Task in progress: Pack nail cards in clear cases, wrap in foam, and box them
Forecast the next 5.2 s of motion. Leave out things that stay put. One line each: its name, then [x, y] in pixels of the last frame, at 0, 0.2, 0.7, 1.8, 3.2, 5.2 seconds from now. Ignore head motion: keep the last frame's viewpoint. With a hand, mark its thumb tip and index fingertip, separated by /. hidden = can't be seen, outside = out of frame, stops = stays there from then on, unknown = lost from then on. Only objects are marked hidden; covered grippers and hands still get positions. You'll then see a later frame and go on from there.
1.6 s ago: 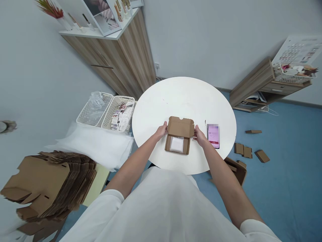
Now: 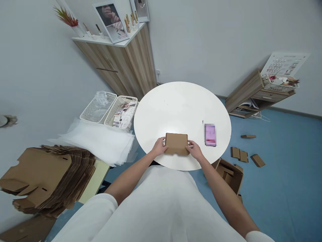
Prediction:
small brown cardboard mailer box: [177, 144] [176, 143] [177, 146] [176, 144] [176, 143] [235, 185]
left hand: [168, 147]/[166, 138] [168, 147]/[165, 139] [166, 152]/[165, 143] [155, 140]/[158, 133] [156, 135]/[158, 130] [263, 189]/[261, 176]
right hand: [187, 147]/[187, 141] [186, 148]/[187, 142] [184, 154]/[187, 145] [176, 143]/[177, 140] [177, 140]/[179, 138] [274, 208]/[283, 214]

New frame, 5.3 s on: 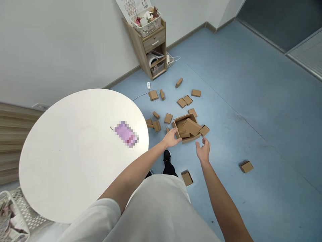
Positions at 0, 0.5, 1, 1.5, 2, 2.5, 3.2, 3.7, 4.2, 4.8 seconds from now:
press-on nail card: hidden hidden hidden hidden hidden [21, 226] [6, 241] outside [62, 224] [87, 195]
left hand: [182, 139]/[178, 129] [148, 164]/[147, 156] [70, 228]/[72, 215] outside outside [24, 233]/[27, 224] outside outside/[25, 241] [56, 234]/[74, 216] [84, 205]/[89, 190]
right hand: [198, 142]/[204, 137] [170, 154]/[171, 146] [100, 198]/[107, 186] outside [10, 241]/[15, 232] [29, 225]/[29, 217] [10, 234]/[10, 228] outside/[32, 234] [61, 226]/[71, 209] [97, 199]/[93, 180]

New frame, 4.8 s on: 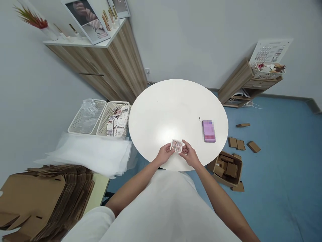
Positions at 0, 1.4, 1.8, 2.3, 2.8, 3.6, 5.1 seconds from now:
press-on nail card: [177, 146] [148, 140] [137, 134] [136, 132] [136, 131] stops
left hand: [175, 150]/[175, 144] [146, 146]/[144, 136] [135, 141]/[134, 132] [134, 139]/[133, 129] [133, 141]/[131, 131] [135, 142]/[131, 131] [86, 127]/[88, 121]
right hand: [180, 154]/[182, 141] [152, 145]/[153, 133] [142, 139]/[142, 129] [141, 137]/[141, 128] [141, 136]/[143, 128] [141, 138]/[143, 128] [85, 127]/[91, 120]

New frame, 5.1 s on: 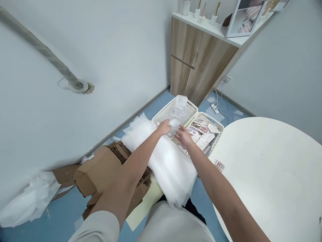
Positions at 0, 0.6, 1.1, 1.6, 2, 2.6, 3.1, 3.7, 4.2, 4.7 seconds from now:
clear hinged plastic case: [174, 125] [180, 125] [230, 171] [272, 238] [266, 232] [254, 220] [254, 220] [254, 223] [257, 223] [260, 222]
left hand: [170, 127]/[171, 119] [178, 125]/[176, 121] [226, 170]/[221, 158] [272, 233]/[266, 219] [263, 237]/[256, 227] [245, 225]/[248, 213] [246, 227]/[253, 209] [248, 230]/[251, 211] [248, 228]/[250, 213] [251, 223]/[247, 214]
right hand: [176, 132]/[179, 124] [183, 133]/[186, 127] [246, 183]/[240, 171] outside/[278, 235] outside/[276, 235] [267, 233]/[266, 224] [256, 237]/[258, 224] [259, 241]/[259, 227] [273, 239]/[266, 225] [286, 233]/[271, 223]

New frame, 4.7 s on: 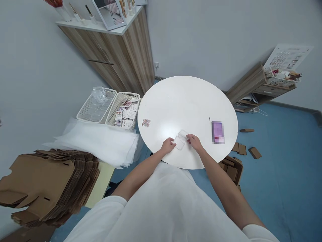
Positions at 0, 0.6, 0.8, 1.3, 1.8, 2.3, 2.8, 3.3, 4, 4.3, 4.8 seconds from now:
press-on nail card: [146, 123] [146, 123] [146, 123] [146, 123] [146, 123] [147, 123] [147, 123] [153, 127] [182, 141] stops
left hand: [176, 145]/[174, 142] [179, 147]/[176, 143] [178, 146]/[177, 143] [177, 146]/[178, 144] [148, 131]/[148, 125] [142, 127]/[145, 122] [142, 128]/[145, 120] [149, 131]/[152, 122] [176, 145]/[180, 136] stops
right hand: [189, 136]/[186, 137] [189, 139]/[193, 133] [188, 144]/[189, 139] [186, 142]/[187, 139] [163, 134]/[164, 127] [151, 128]/[152, 120] [151, 128]/[151, 122] [157, 132]/[159, 124] [184, 148]/[187, 139] stops

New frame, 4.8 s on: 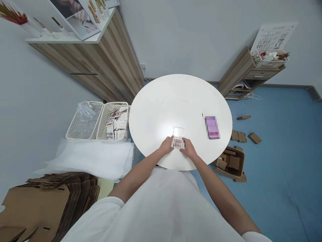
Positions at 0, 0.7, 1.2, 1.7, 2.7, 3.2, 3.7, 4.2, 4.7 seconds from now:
press-on nail card: [178, 143] [176, 143] [177, 142] [175, 142] [172, 141] [145, 133] [138, 128] [136, 126] [135, 126]
clear hinged plastic case: [178, 138] [177, 138] [177, 137] [175, 141] [172, 140] [145, 133] [138, 128] [136, 126] [135, 126]
left hand: [173, 149]/[174, 138] [171, 141]/[172, 139] [171, 141]/[171, 139] [169, 138]/[171, 138] [168, 144]/[166, 141] [143, 137]/[142, 133] [138, 135]/[134, 128] [137, 137]/[132, 129] [124, 149]/[125, 144]
right hand: [181, 150]/[182, 139] [182, 145]/[183, 139] [182, 136]/[181, 133] [183, 139]/[181, 137] [175, 143]/[179, 139] [148, 136]/[152, 131] [140, 132]/[144, 127] [138, 131]/[143, 125] [125, 144]/[124, 140]

